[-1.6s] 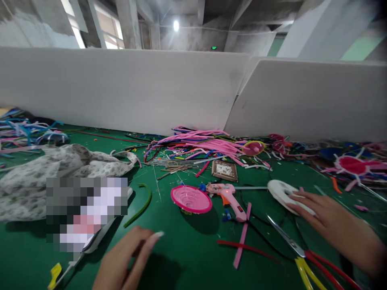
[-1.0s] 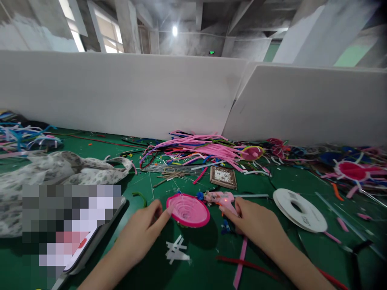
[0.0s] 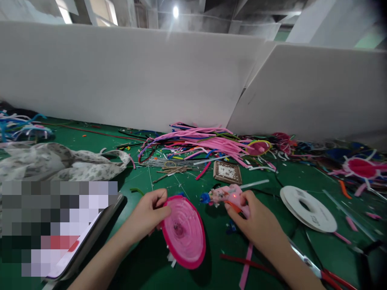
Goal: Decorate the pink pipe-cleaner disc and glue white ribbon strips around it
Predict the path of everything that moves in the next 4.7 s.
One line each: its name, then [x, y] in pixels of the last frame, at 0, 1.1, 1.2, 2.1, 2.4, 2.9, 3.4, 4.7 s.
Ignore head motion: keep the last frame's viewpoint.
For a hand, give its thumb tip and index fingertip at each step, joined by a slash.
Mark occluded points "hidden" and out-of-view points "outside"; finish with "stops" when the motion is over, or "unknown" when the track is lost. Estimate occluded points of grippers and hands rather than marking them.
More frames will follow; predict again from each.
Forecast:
pink pipe-cleaner disc: [183, 231] [182, 229] [182, 229] [182, 229] [177, 216] [174, 207] [174, 207] [164, 199]
pink glue gun: [230, 197] [225, 198] [225, 199] [227, 197] [227, 198] [223, 203] stops
left hand: [169, 210]/[158, 206] [168, 208]/[156, 207] [168, 208]/[156, 207] [169, 208]/[156, 206] [163, 201]/[151, 203] [161, 198]/[150, 202] [160, 198]/[150, 201] [148, 190]/[133, 194]
right hand: [230, 204]/[242, 207] [230, 211]/[243, 213] [229, 210]/[243, 213] [231, 209]/[243, 212] [229, 209]/[246, 212] [226, 214]/[240, 218] [227, 215]/[239, 218] [183, 238]/[184, 243]

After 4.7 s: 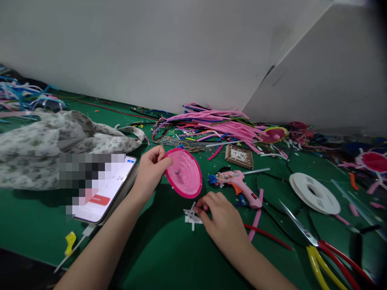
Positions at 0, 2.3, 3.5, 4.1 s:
pink pipe-cleaner disc: [183, 173] [200, 274] [201, 285] [186, 281]
white ribbon strip: hidden [218, 241] [219, 248] [205, 235]
left hand: [171, 162]/[159, 164] [184, 256]/[165, 269] [184, 268]/[168, 280] [167, 264]/[151, 278]
right hand: [200, 206]/[200, 211] [224, 243]/[228, 243] [212, 215]/[209, 213] [215, 200]/[209, 198]

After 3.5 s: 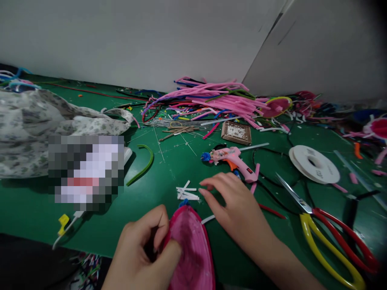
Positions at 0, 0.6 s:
pink pipe-cleaner disc: [187, 253] [173, 251]
white ribbon strip: [208, 219] [193, 208]
left hand: [172, 239]/[153, 251] [154, 236]/[136, 249]
right hand: [204, 190]/[202, 188] [208, 176]/[202, 174]

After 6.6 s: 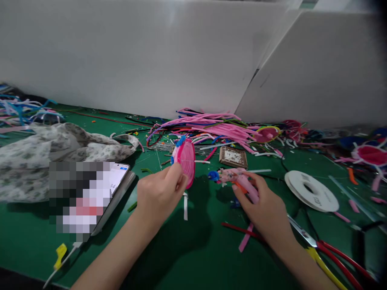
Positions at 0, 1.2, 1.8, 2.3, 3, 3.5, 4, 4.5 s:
pink pipe-cleaner disc: [185, 164] [180, 149] [186, 170] [194, 177] [189, 174] [186, 173] stops
pink glue gun: [238, 179] [235, 193] [227, 185] [229, 185] [227, 185] stops
white ribbon strip: hidden hidden hidden [205, 153] [201, 151] [195, 149] stops
white ribbon strip: hidden hidden [199, 166] [210, 171] [205, 168] [200, 167] stops
left hand: [176, 173]/[176, 185] [169, 162]/[166, 179] [185, 183]/[180, 197] [187, 189]/[183, 203] [186, 187]/[180, 203] [182, 183]/[178, 198] [181, 182]/[178, 196] [179, 182]/[178, 194]

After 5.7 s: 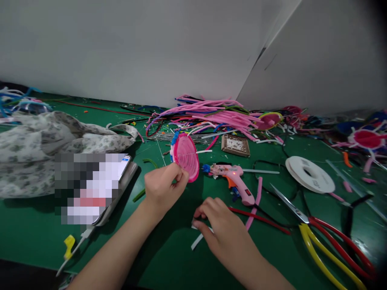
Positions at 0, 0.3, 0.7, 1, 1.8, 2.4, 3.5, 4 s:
pink pipe-cleaner disc: [185, 158] [186, 158] [195, 160] [198, 161] [198, 161] [194, 158] stops
white ribbon strip: [195, 133] [195, 131] [207, 128] [211, 129] [214, 129] [208, 125] [209, 121] [211, 122]
white ribbon strip: [204, 151] [204, 152] [222, 152] [227, 154] [229, 155] [224, 151] [228, 147] [230, 148]
white ribbon strip: [196, 226] [204, 206] [217, 174] [219, 178] [219, 181] [219, 178] [220, 173] [222, 175]
white ribbon strip: [198, 241] [198, 241] [223, 198] [223, 200] [223, 199] [226, 205] [233, 200] [228, 200]
white ribbon strip: [203, 227] [203, 227] [216, 208] [224, 196] [226, 195] hidden [218, 209] [218, 209]
left hand: [178, 168]/[177, 183] [178, 168]/[176, 185] [183, 172]/[176, 193] [183, 174]/[177, 195] [184, 174]/[178, 195] [179, 171]/[174, 191] stops
right hand: [199, 220]/[198, 223] [201, 210]/[200, 215] [219, 175]/[221, 167] [217, 178]/[227, 171] [217, 175]/[227, 173] [223, 183]/[229, 181] [218, 171]/[226, 166] [218, 168]/[229, 166]

